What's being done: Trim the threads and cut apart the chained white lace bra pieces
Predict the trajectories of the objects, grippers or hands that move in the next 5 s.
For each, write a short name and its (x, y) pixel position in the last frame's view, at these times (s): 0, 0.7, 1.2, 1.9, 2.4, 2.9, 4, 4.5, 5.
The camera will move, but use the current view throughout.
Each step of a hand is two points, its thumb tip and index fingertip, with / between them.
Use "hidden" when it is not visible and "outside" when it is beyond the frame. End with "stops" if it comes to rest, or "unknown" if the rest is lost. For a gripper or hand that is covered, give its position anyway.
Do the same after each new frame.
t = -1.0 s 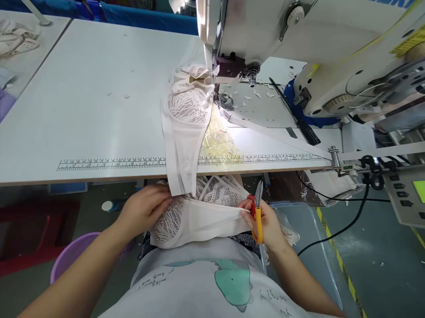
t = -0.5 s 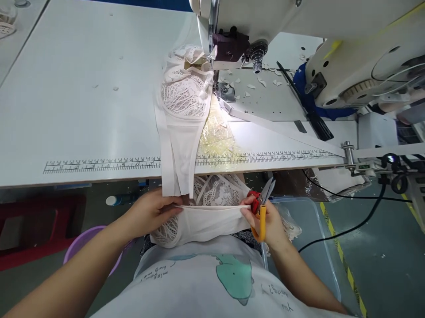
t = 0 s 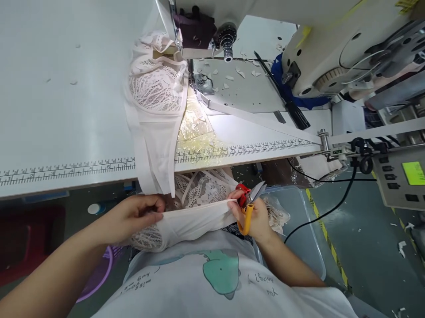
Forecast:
scissors with red and orange handles: (248, 203) (244, 202) (243, 211) (251, 221) (243, 213) (240, 213) (257, 212) (290, 235) (402, 238)
white lace bra piece: (176, 227) (180, 224) (186, 222) (177, 226) (178, 221) (176, 219) (179, 221) (173, 230) (117, 264)
left hand: (164, 211)/(158, 222) (170, 211)/(176, 211) (177, 204)/(183, 199) (220, 215)/(225, 215) (212, 211)/(213, 219) (208, 207)/(208, 214) (206, 204)/(210, 209) (187, 233)/(195, 208) (110, 301)/(124, 282)
right hand: (228, 205)/(231, 202) (228, 203)/(232, 199) (228, 210)/(232, 203) (229, 217)/(235, 212) (233, 236)/(251, 214) (228, 238)/(248, 216) (234, 215)/(241, 207) (255, 239)/(260, 230) (330, 219)/(336, 219)

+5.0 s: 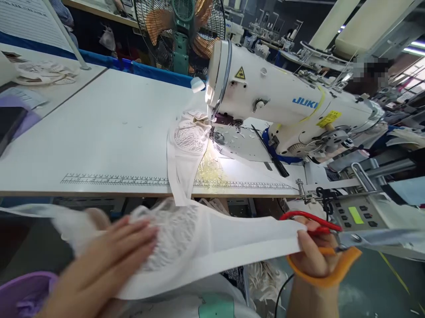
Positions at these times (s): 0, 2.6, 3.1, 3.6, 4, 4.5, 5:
scissors with red and orange handles: (339, 243) hidden (193, 221) (164, 245) (182, 213) (185, 205) (180, 207)
white lace bra piece: (189, 145) hidden (134, 277) (156, 267) (185, 247) (187, 245) (188, 245)

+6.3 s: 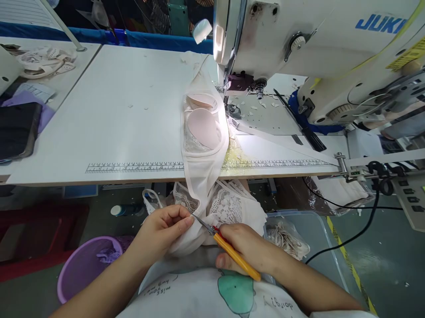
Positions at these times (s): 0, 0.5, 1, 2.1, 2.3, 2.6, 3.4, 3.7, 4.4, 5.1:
scissors with red and orange handles: (220, 238) (219, 237) (243, 226) (224, 226) (235, 220) (242, 224) (270, 202) (270, 195) (249, 221) (251, 216)
white lace bra piece: (199, 231) (199, 230) (209, 237) (210, 239) (204, 233) (198, 231) (227, 239) (226, 240) (211, 234) (210, 235)
left hand: (197, 220)/(190, 228) (197, 218)/(190, 225) (204, 231)/(206, 217) (204, 222)/(210, 228) (176, 214)/(195, 217) (175, 208)/(181, 204) (230, 209)/(238, 196) (235, 211)/(231, 223) (230, 203)/(217, 210) (227, 203)/(215, 210)
right hand: (211, 266)/(232, 251) (206, 265)/(227, 249) (221, 234)/(229, 221) (228, 232)/(234, 230) (228, 227)/(237, 224) (231, 233)/(241, 228) (241, 209)/(250, 207) (241, 207)/(251, 202) (248, 249)/(254, 231) (240, 228)/(258, 230)

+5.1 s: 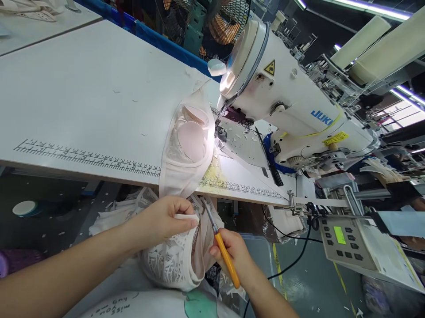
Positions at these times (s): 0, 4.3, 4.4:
scissors with red and orange handles: (218, 238) (156, 238) (172, 208)
white lace bra piece: (189, 141) (104, 272) (117, 251)
right hand: (206, 251)/(221, 254) (169, 249)/(170, 248) (176, 223)/(187, 223)

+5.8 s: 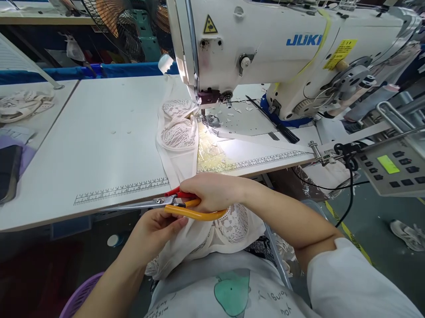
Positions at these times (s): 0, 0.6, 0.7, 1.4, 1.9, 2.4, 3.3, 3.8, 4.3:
scissors with red and orange handles: (169, 204) (211, 198) (218, 223) (206, 231) (213, 222) (263, 200) (223, 236) (241, 219) hidden
white lace bra piece: (203, 234) (193, 237) (185, 239) (180, 244) (192, 245) (195, 239) (182, 254) (197, 253) (203, 254)
left hand: (191, 219)/(191, 215) (179, 217)/(180, 221) (175, 218)/(175, 222) (175, 220)/(175, 230) (186, 233)/(187, 221) (175, 233)/(179, 236) (146, 241)/(164, 239) (189, 225)/(187, 190) (207, 216)/(205, 182)
right hand: (188, 212)/(195, 202) (198, 222)/(208, 207) (211, 248)/(224, 228) (198, 261)/(218, 239) (195, 232)/(205, 221) (245, 207)/(248, 205) (231, 243)/(226, 238) (223, 228)/(229, 225) unknown

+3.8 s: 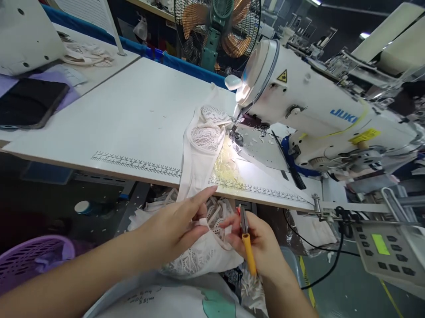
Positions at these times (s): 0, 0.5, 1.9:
white lace bra piece: (199, 252) (202, 255) (189, 248)
left hand: (200, 221)/(217, 190) (216, 220)/(225, 189) (211, 218)/(197, 222)

